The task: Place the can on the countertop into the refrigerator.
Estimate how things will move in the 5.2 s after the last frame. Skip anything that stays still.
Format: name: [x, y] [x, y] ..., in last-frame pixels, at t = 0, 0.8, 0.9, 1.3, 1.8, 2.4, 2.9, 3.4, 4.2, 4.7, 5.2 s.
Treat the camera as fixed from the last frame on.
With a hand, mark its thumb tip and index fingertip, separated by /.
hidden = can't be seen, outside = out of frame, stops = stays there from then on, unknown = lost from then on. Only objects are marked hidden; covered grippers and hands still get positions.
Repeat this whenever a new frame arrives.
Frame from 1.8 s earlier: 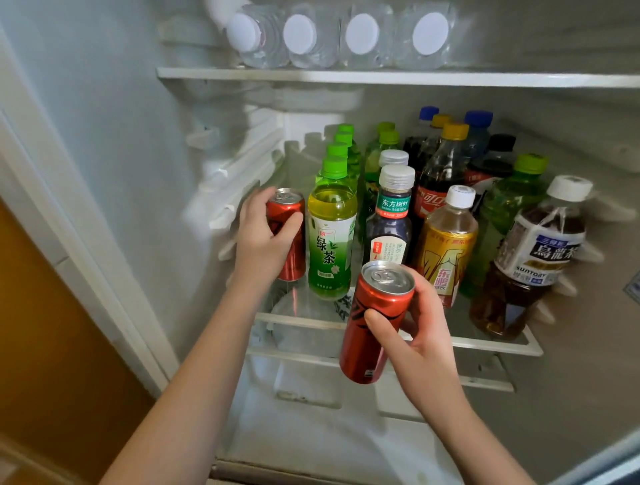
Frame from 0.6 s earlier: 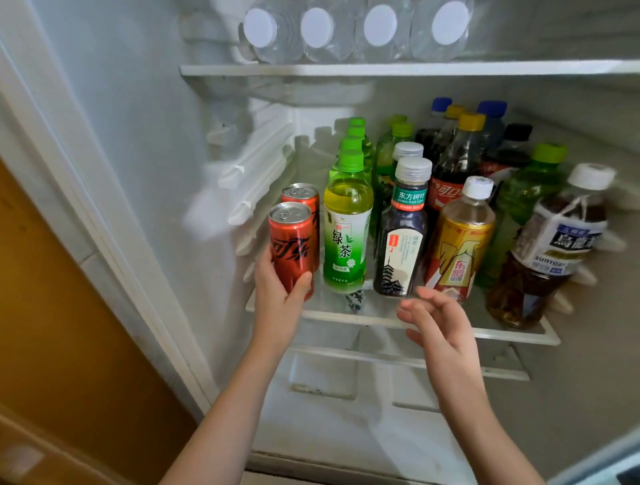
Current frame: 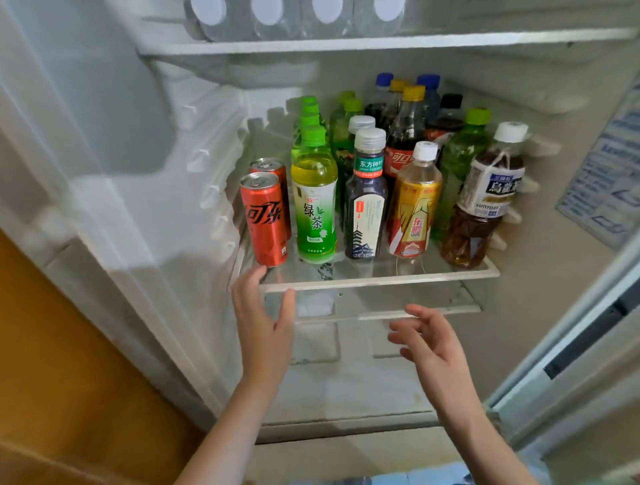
left hand: [289, 291]/[269, 268] outside outside outside unknown
right hand: [396, 325]/[399, 309] outside outside unknown

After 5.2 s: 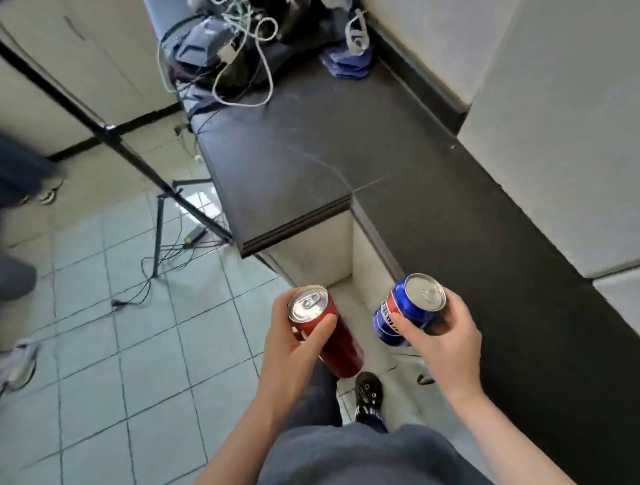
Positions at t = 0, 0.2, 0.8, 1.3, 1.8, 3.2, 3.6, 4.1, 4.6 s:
red Coca-Cola can: [325, 330] [224, 396] outside outside outside hidden hidden hidden hidden
blue Pepsi can: [409, 310] [315, 341] outside outside outside hidden hidden hidden hidden
left hand: [334, 319]/[314, 294] [219, 383]/[194, 368] outside outside outside unknown
right hand: [389, 321]/[416, 287] [290, 369]/[312, 320] outside outside outside unknown

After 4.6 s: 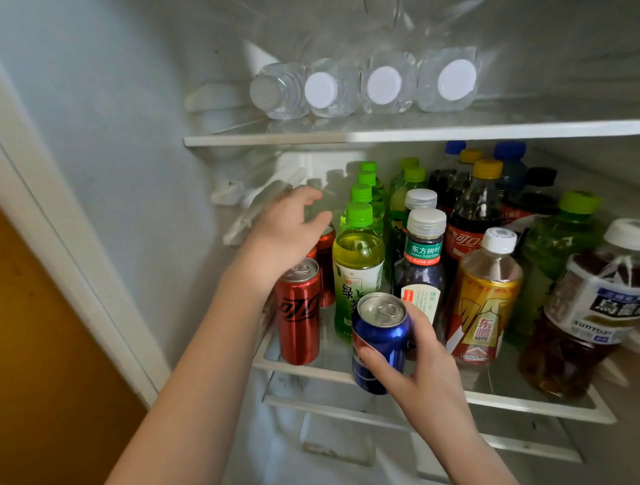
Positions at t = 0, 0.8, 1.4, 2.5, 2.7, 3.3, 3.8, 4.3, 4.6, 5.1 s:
red Coca-Cola can: [325, 262] [320, 236] [321, 223] [322, 227] [324, 230] [321, 224] stops
red Coca-Cola can: [300, 255] [300, 255] [300, 255] [300, 255] [300, 255] [300, 255] [308, 257] [313, 246] stops
left hand: [326, 211]/[321, 191] [326, 230]/[330, 215] [329, 209]/[332, 196] [323, 201]/[322, 197] [326, 203]/[321, 198] [318, 228]/[316, 210] [327, 251]/[315, 234] [337, 234]/[317, 212] [322, 234]/[308, 208] [323, 227]/[308, 196]

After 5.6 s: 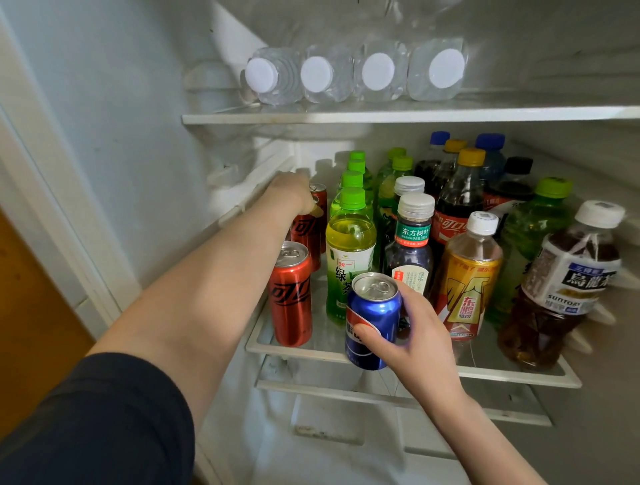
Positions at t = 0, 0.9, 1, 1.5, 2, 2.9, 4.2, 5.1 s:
red Coca-Cola can: [306, 234] [303, 208] stops
red Coca-Cola can: [291, 294] [292, 287] [296, 276] [302, 257] [299, 251] [297, 249] [291, 236] [291, 236]
blue Pepsi can: [373, 320] [372, 318] [373, 318] [372, 319] [373, 319] [373, 320] [295, 302] [299, 290]
left hand: [312, 211]/[295, 194] [307, 261]/[305, 223] [307, 250]/[307, 214] [317, 232]/[304, 211] [312, 268]/[294, 242] [313, 276]/[282, 253] [176, 325]/[156, 304] [200, 310]/[112, 274]
right hand: [357, 329]/[375, 282] [357, 329]/[377, 283] [357, 329]/[377, 284] [356, 326]/[377, 281] [356, 324]/[379, 283] [354, 323]/[378, 284] [266, 307]/[302, 265] [272, 324]/[310, 296]

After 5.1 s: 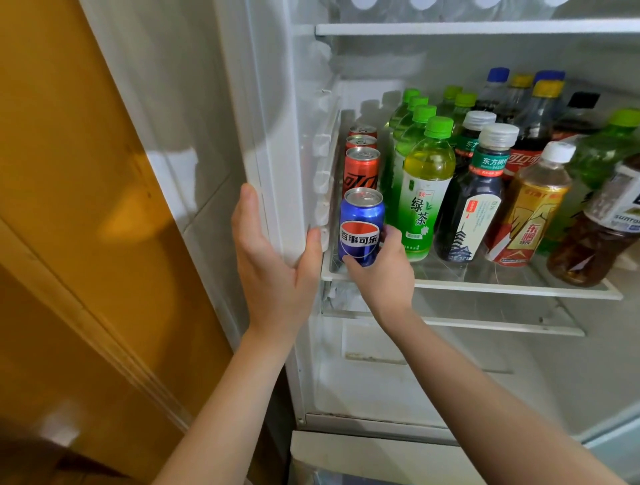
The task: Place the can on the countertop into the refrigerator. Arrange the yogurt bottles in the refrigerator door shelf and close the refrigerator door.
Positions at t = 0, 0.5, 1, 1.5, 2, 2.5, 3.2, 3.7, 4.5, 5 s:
blue Pepsi can: [360, 227] [357, 222] [356, 221] [347, 229] stops
left hand: [314, 229]/[248, 190] [313, 230]/[243, 191] [311, 229]/[246, 192] [361, 248]/[341, 221] [521, 330]/[525, 310] outside outside outside outside outside
right hand: [345, 255]/[379, 229] [347, 249]/[380, 221] [346, 260]/[381, 227] [409, 319]/[410, 294] outside outside outside outside outside outside

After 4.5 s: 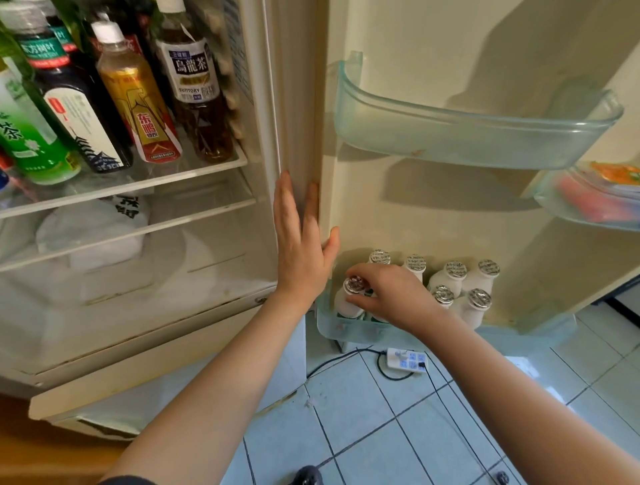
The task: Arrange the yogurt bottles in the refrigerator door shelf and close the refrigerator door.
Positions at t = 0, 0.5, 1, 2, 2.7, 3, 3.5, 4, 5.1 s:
white yogurt bottle: [378, 262] [378, 262] [378, 262] [362, 268] [351, 267] stops
right hand: [344, 291]/[342, 271] [335, 291]/[344, 277] [339, 297]/[343, 272] [355, 262]/[353, 247] [345, 263]/[340, 247] [355, 255]/[354, 245] [381, 292]/[380, 270] [372, 291]/[378, 275] [403, 250]/[414, 232]

